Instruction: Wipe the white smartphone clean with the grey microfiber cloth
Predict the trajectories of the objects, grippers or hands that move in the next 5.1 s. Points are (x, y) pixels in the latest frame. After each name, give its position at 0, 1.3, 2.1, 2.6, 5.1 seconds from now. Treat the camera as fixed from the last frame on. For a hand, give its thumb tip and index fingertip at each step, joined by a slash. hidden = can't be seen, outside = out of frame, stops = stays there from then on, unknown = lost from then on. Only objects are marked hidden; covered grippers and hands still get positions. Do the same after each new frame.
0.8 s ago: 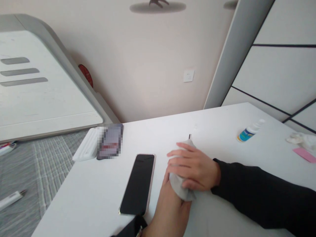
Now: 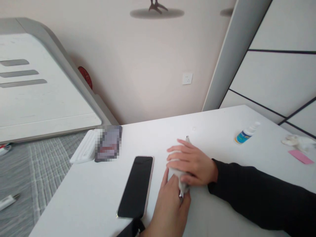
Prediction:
white smartphone: (184, 167) (184, 166) (181, 178) (172, 175) (188, 173)
grey microfiber cloth: (182, 171) (180, 172) (168, 171) (171, 170) (195, 165)
left hand: (186, 189)/(190, 172) (186, 185)/(189, 170) (187, 179)/(179, 196) (169, 177)/(171, 180) (198, 189)/(191, 165)
right hand: (180, 183)/(168, 169) (179, 184)/(168, 170) (181, 182)/(161, 160) (174, 183)/(165, 150) (191, 195)/(184, 190)

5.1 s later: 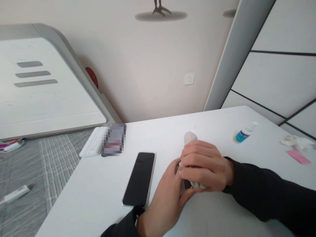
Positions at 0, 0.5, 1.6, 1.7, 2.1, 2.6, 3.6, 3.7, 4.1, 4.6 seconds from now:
white smartphone: (187, 168) (187, 165) (183, 168) (183, 168) (186, 169) (186, 174) (190, 175) (188, 175) (190, 174) (194, 170)
grey microfiber cloth: (193, 158) (189, 154) (188, 171) (188, 173) (195, 152) (185, 175) (201, 159) (196, 169) (196, 166) (198, 154)
left hand: (196, 182)/(190, 161) (188, 178)/(177, 162) (189, 198)/(171, 160) (189, 197)/(171, 160) (189, 196)/(170, 160) (180, 194)/(168, 160) (186, 197)/(180, 167) (176, 195)/(177, 168) (182, 197)/(178, 163) (189, 199)/(178, 162)
right hand: (188, 183)/(182, 179) (191, 160)/(182, 151) (194, 216)/(174, 182) (193, 215)/(174, 181) (190, 197)/(179, 160) (187, 202)/(172, 177) (186, 185)/(183, 154) (185, 222)/(178, 170) (192, 171)/(181, 156) (193, 167)/(189, 147)

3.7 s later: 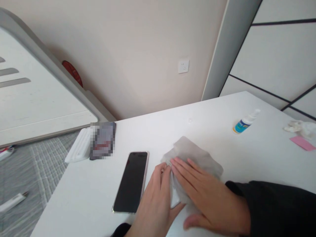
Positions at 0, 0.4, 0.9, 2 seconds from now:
white smartphone: (185, 172) (186, 173) (191, 168) (184, 165)
grey microfiber cloth: (192, 167) (192, 163) (194, 149) (190, 175)
left hand: (173, 195)/(172, 167) (178, 197)/(171, 162) (186, 198)/(171, 161) (182, 188)/(167, 158)
right hand: (181, 226)/(172, 170) (188, 168)/(176, 154) (189, 164)/(184, 142) (189, 210)/(171, 164)

